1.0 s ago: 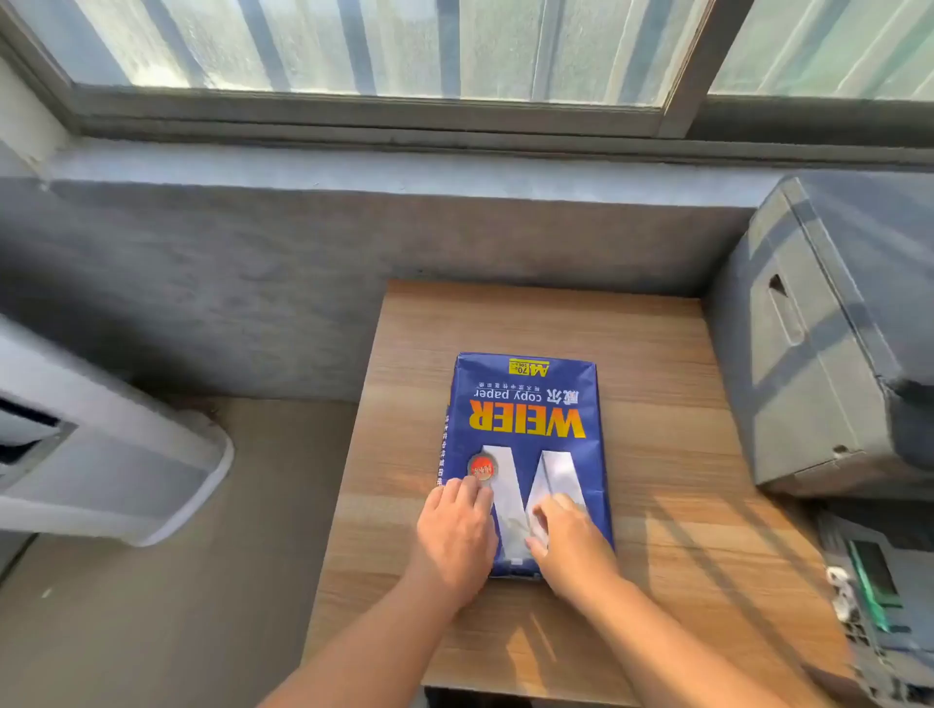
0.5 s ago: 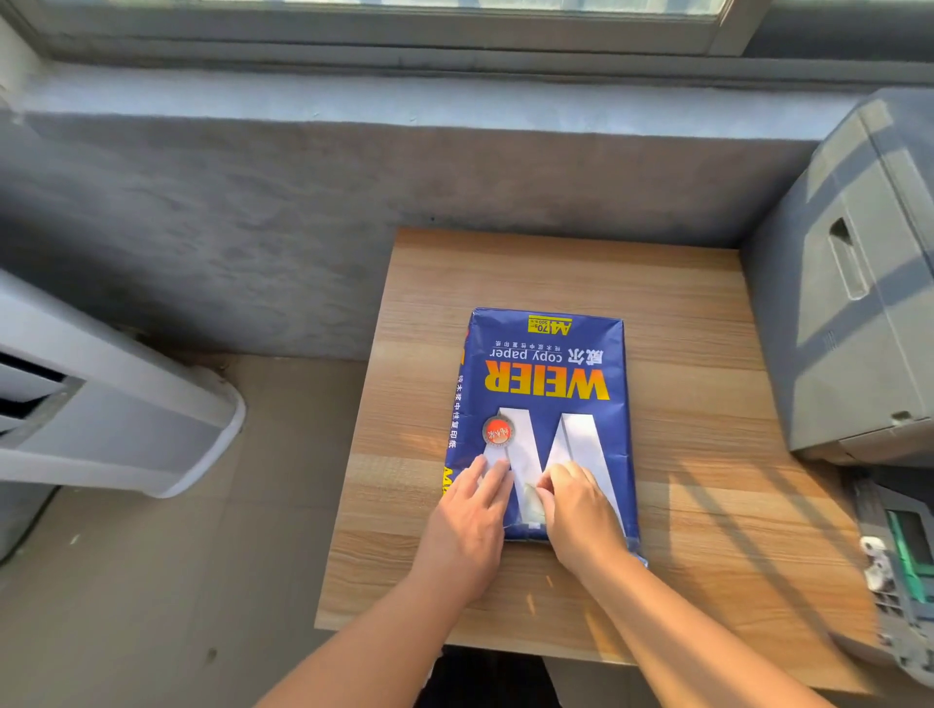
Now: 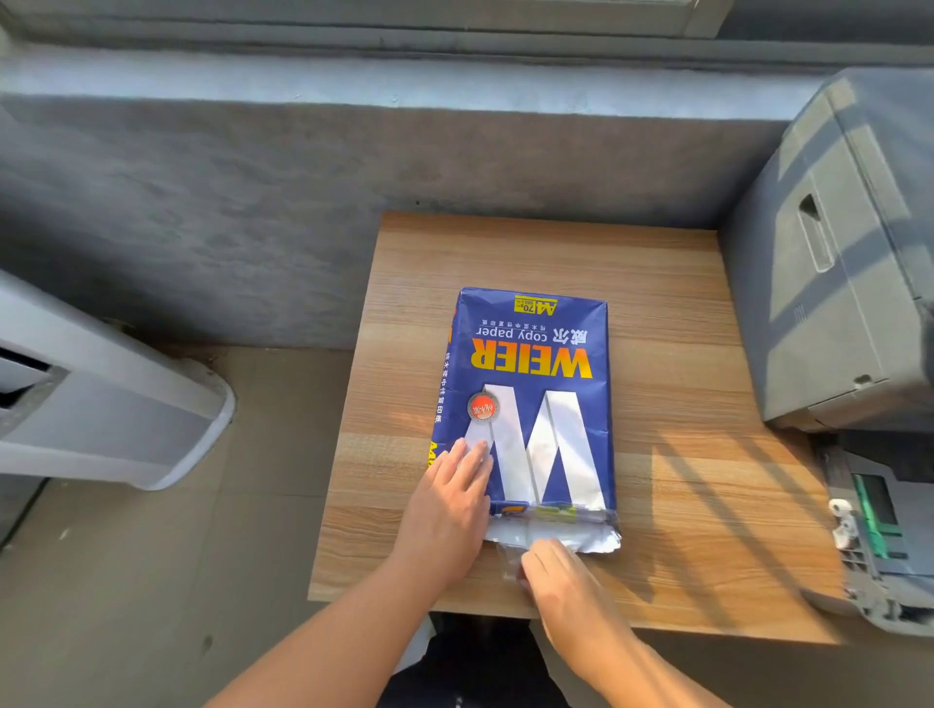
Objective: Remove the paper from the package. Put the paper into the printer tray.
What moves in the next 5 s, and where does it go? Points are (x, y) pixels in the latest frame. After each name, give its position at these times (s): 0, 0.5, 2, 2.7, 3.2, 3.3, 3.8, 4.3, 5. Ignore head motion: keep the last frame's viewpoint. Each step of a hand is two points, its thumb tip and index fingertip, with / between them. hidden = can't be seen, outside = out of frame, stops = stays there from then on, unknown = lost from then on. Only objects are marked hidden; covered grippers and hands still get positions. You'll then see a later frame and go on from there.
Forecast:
stack of white paper: hidden hidden (526, 564) (532, 589) (531, 685) outside outside outside outside
left hand: (481, 499)/(482, 461) (485, 537)/(476, 477) (457, 522)/(432, 491) (455, 568)/(456, 531) (447, 706)/(423, 631) outside/(426, 670) outside outside outside/(914, 567)
right hand: (542, 602)/(529, 597) (594, 534)/(593, 516) (598, 614)/(597, 591) (595, 584)/(596, 544) outside/(621, 664) outside/(626, 703) outside outside outside

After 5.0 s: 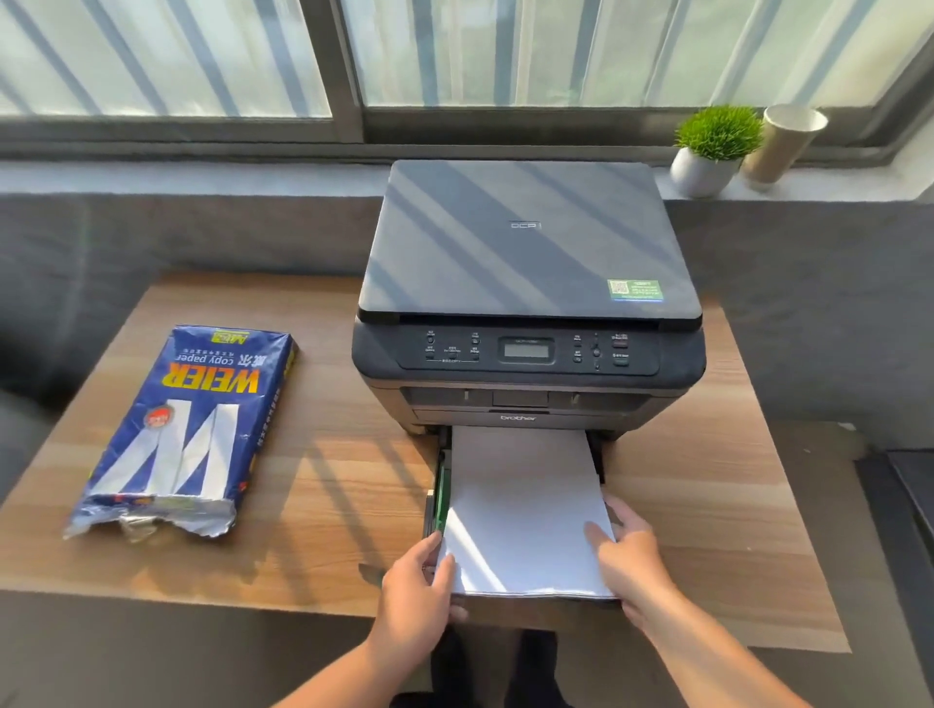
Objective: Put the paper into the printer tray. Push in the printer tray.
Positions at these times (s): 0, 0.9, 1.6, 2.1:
stack of white paper: (525, 508) (517, 487) stops
black printer paper tray: (441, 508) (441, 508) (441, 508) (516, 541)
left hand: (447, 558)/(439, 533) (443, 491)/(437, 477) (447, 503)/(438, 479) (485, 623)/(487, 609)
right hand: (590, 532)/(595, 496) (590, 508)/(596, 512) (592, 505)/(597, 503) (553, 601)/(556, 606)

